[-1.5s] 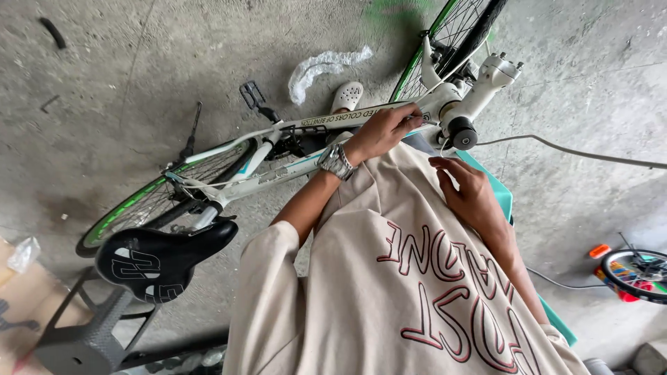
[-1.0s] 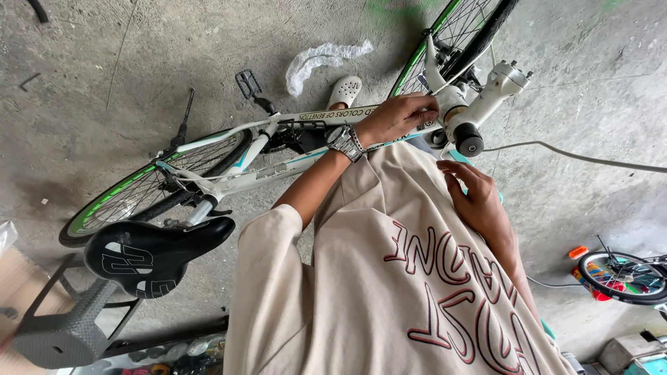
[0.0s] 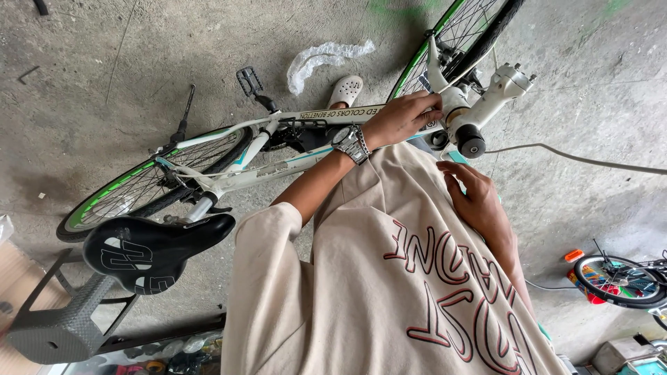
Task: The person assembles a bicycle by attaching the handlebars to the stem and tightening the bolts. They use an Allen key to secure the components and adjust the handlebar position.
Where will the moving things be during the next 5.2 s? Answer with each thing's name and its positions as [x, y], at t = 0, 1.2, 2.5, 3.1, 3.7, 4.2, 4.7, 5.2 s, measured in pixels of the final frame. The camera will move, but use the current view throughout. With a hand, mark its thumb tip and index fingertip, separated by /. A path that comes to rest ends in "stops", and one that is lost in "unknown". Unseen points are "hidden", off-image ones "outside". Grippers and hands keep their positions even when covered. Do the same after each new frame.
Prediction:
silver Allen key: hidden [416, 120] [430, 118] [433, 120] [439, 120] [428, 117] [428, 116] [434, 104]
white bicycle with green rims: [313, 149] [313, 149] [313, 149] [313, 149] [322, 151] [412, 147] [412, 154] [457, 169]
left hand: [444, 112]/[445, 113] [436, 107]/[436, 104] [422, 92]/[430, 91] [418, 122]/[428, 106] [438, 87]/[446, 79] [415, 108]/[418, 105] [419, 109]/[415, 113] [421, 102]/[414, 113]
right hand: [445, 178]/[439, 166] [444, 173]/[436, 164] [446, 174]/[437, 166] [447, 176]/[438, 168] [470, 174]/[455, 159] [461, 149]/[468, 141] [460, 147]/[462, 143] [488, 157]/[496, 144]

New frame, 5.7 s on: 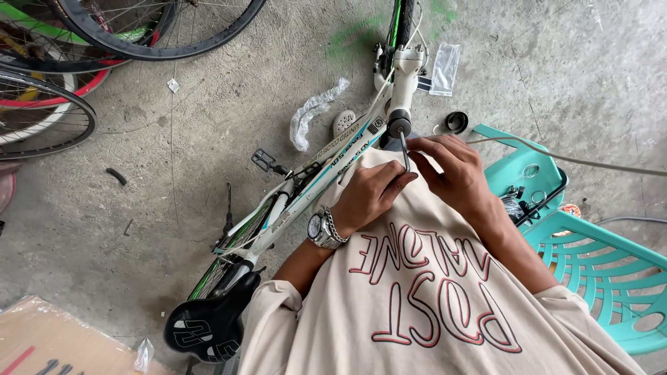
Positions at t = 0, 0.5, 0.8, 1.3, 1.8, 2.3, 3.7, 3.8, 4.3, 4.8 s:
silver Allen key: [404, 152] [402, 150] [398, 145] [399, 145] [400, 140] [401, 136] [391, 147] [390, 148] [386, 152] [417, 151]
white bicycle with green rims: [336, 161] [336, 161] [336, 161] [336, 161] [336, 161] [342, 163] [384, 107] [390, 105] [398, 103] [397, 105]
left hand: [414, 176]/[404, 181] [408, 172]/[399, 177] [400, 167]/[394, 172] [401, 159]/[393, 168] [412, 143]/[399, 148] [404, 153]/[411, 146] [379, 144]/[384, 141] [388, 142]/[402, 137] [394, 134]/[406, 129] [401, 136]/[407, 130]
right hand: [412, 153]/[408, 144] [413, 150]/[411, 142] [415, 147]/[413, 140] [417, 144]/[414, 137] [424, 129]/[419, 123] [400, 185]/[388, 173] [361, 153]/[362, 160] [359, 166]/[363, 171] [364, 178]/[358, 155] [431, 157]/[434, 148]

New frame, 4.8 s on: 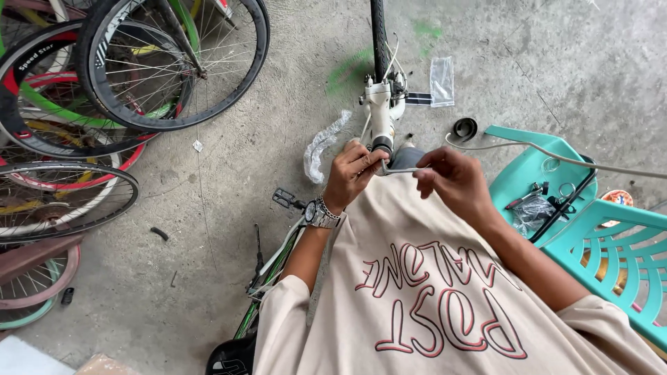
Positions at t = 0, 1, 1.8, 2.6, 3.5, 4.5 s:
silver Allen key: [401, 171] [384, 170] [372, 175] [392, 174] [392, 159] hidden
left hand: [384, 161]/[388, 154] [384, 162]/[388, 154] [382, 163]/[383, 147] [389, 160]/[378, 140] [381, 160]/[379, 140] [385, 176]/[375, 143]
right hand: [415, 174]/[418, 166] [402, 196]/[390, 182] [367, 193]/[360, 189] [407, 183]/[410, 173] [405, 152]/[393, 152] [351, 194]/[364, 193]

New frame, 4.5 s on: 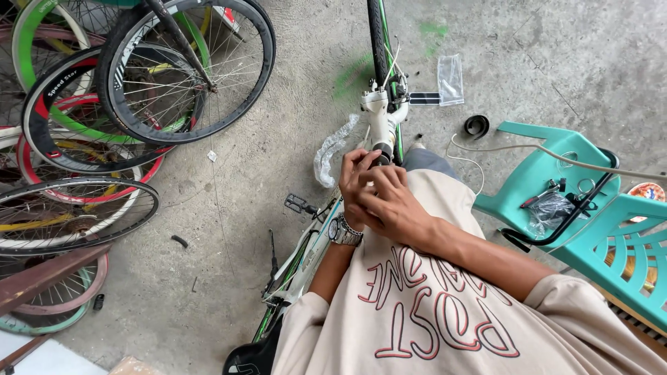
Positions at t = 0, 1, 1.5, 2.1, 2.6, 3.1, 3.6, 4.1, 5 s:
silver Allen key: hidden [392, 172] [392, 176] [393, 181] [406, 169] [403, 166] [400, 163] [397, 160] [399, 177]
white bicycle with green rims: [375, 138] [374, 137] [387, 132] [399, 139] [400, 138] [398, 132] [393, 131] [379, 133] [384, 133]
left hand: [384, 184]/[373, 152] [389, 164]/[376, 149] [387, 175]/[374, 158] [392, 169]/[378, 154] [396, 167]/[384, 154] [385, 174]/[370, 155] [389, 174]/[377, 158] [386, 165]/[377, 145] [383, 165]/[380, 158]
right hand: [350, 204]/[362, 203] [403, 173]/[393, 166] [351, 156]/[350, 177] [388, 212]/[403, 188] [422, 152]/[419, 156] [346, 160]/[362, 162] [361, 136]/[357, 163] [393, 138]/[389, 142] [385, 182]/[382, 144]

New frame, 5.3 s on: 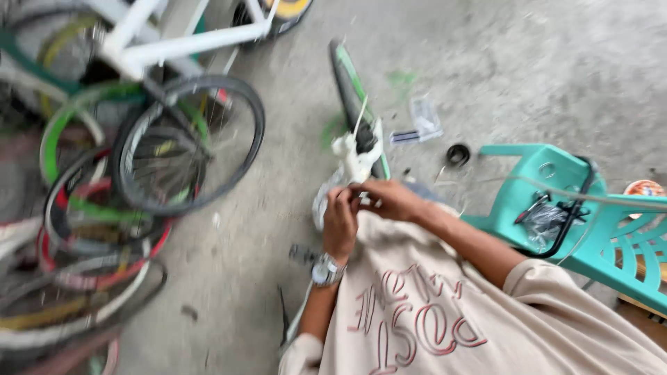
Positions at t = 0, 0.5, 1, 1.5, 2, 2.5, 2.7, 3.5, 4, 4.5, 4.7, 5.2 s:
white bicycle with green rims: [356, 174] [381, 170] [381, 174] [379, 178] [363, 173] [358, 174] stops

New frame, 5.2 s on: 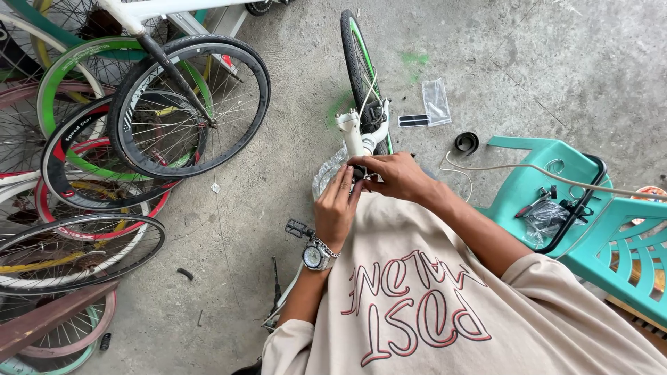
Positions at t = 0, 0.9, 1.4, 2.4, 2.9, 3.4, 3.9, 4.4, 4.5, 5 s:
round black headset top cap: [356, 173] [350, 180] [343, 186] [351, 209] hidden hidden hidden hidden hidden hidden
left hand: [361, 182]/[353, 168] [360, 187]/[346, 171] [350, 191]/[348, 177] [350, 218]/[355, 202] [344, 188]/[351, 205] [346, 172]/[345, 167] [380, 183]/[348, 156] [380, 178]/[351, 160] [382, 180]/[350, 159] [373, 170]/[354, 160]
right hand: [360, 182]/[348, 160] [362, 182]/[346, 161] [360, 183]/[348, 162] [360, 212]/[354, 208] [375, 207]/[369, 188] [367, 173]/[360, 155] stops

